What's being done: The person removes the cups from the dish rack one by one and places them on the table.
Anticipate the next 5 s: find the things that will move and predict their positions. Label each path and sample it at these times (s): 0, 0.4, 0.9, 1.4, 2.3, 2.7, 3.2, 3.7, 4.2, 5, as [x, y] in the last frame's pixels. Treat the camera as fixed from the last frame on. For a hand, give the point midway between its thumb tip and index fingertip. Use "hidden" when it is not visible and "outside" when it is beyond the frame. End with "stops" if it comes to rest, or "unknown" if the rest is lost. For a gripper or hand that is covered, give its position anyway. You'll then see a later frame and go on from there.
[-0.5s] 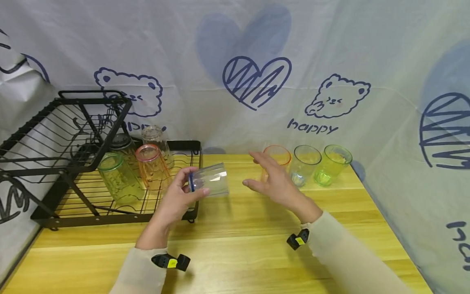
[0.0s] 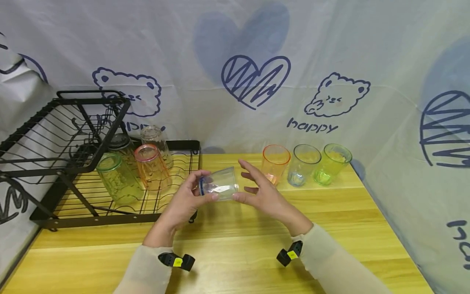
short blue transparent cup: [220, 185] [227, 187] [227, 187] [232, 178] [233, 171] [236, 174] stops
left hand: [214, 182] [221, 185] [221, 184] [206, 186] [201, 193] [201, 194] unknown
right hand: [234, 175] [232, 180] [233, 179] [234, 170] [225, 164] [229, 167] [231, 167] stops

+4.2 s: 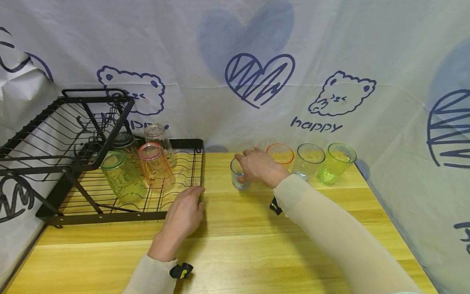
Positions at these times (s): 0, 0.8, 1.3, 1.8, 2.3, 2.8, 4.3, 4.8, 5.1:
tall orange transparent cup: [156, 166] [156, 166] [156, 166] [158, 167] [158, 167] [159, 166] [191, 190] [207, 203] [215, 208]
left hand: [203, 192] [204, 190] [192, 177] [168, 148] [169, 151] [165, 156] [183, 184] [197, 199] [204, 204]
right hand: [235, 167] [236, 166] [235, 167] [236, 167] [236, 167] [236, 167] [240, 173] [240, 184] [239, 193]

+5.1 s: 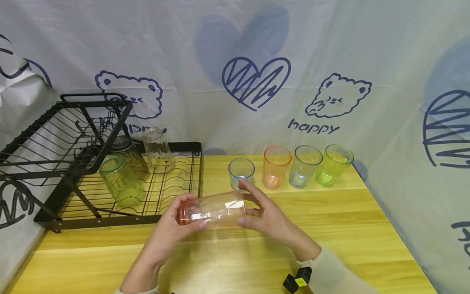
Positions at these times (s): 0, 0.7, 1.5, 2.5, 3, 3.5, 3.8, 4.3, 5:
tall orange transparent cup: [213, 210] [229, 213] [255, 203] [300, 197] [336, 191] [351, 195] stops
left hand: [202, 206] [217, 209] [209, 203] [200, 202] stops
right hand: [236, 195] [244, 202] [267, 191] [298, 182] [328, 176] [341, 177] [342, 177] [342, 175] [347, 178]

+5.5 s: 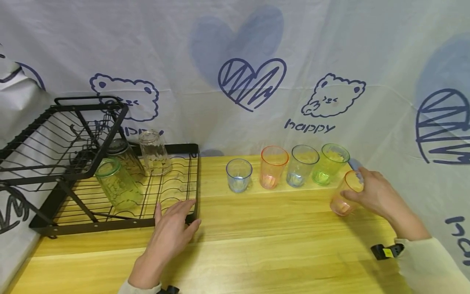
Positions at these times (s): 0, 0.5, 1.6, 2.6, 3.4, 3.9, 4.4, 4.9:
tall clear colorless cup: [154, 153] [154, 153] [154, 153] [157, 151] [159, 156] [164, 163] [174, 169] [186, 182]
left hand: [199, 206] [198, 206] [165, 138] [164, 142] [161, 146] [165, 152] [169, 161] [176, 173]
right hand: [344, 177] [344, 176] [344, 177] [344, 177] [343, 174] [338, 170] [321, 171] [305, 178]

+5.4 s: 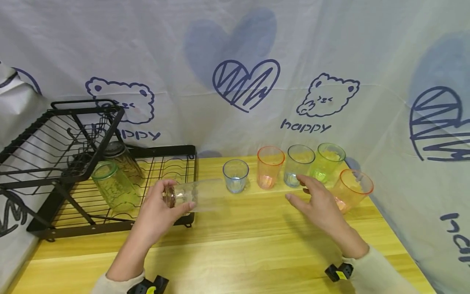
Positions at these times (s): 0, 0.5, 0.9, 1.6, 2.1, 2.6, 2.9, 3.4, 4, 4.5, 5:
tall clear colorless cup: [195, 196] [217, 204] [228, 210] [233, 213] [237, 214] [266, 203] [286, 198] [303, 193] [307, 194] stops
left hand: [187, 190] [206, 197] [214, 202] [219, 210] [220, 209] [194, 203] [192, 206] stops
right hand: [288, 183] [275, 186] [261, 194] [248, 203] [251, 201] [272, 188] [283, 184] [296, 179] [299, 177] [301, 179] [303, 180]

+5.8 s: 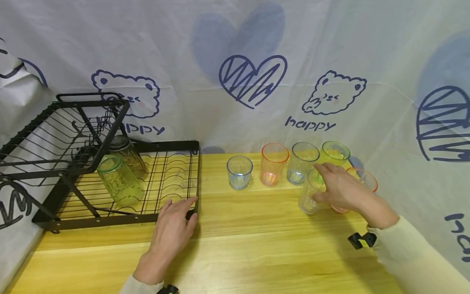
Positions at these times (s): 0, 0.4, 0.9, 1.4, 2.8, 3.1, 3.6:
tall green transparent cup: [120, 180] [120, 180] [120, 180] [120, 180] [126, 184] [131, 183] [143, 178]
left hand: [196, 203] [196, 201] [165, 170] [138, 155] [136, 168] [140, 168] [146, 168]
right hand: [307, 178] [308, 179] [308, 179] [308, 179] [307, 179] [306, 175] [289, 169]

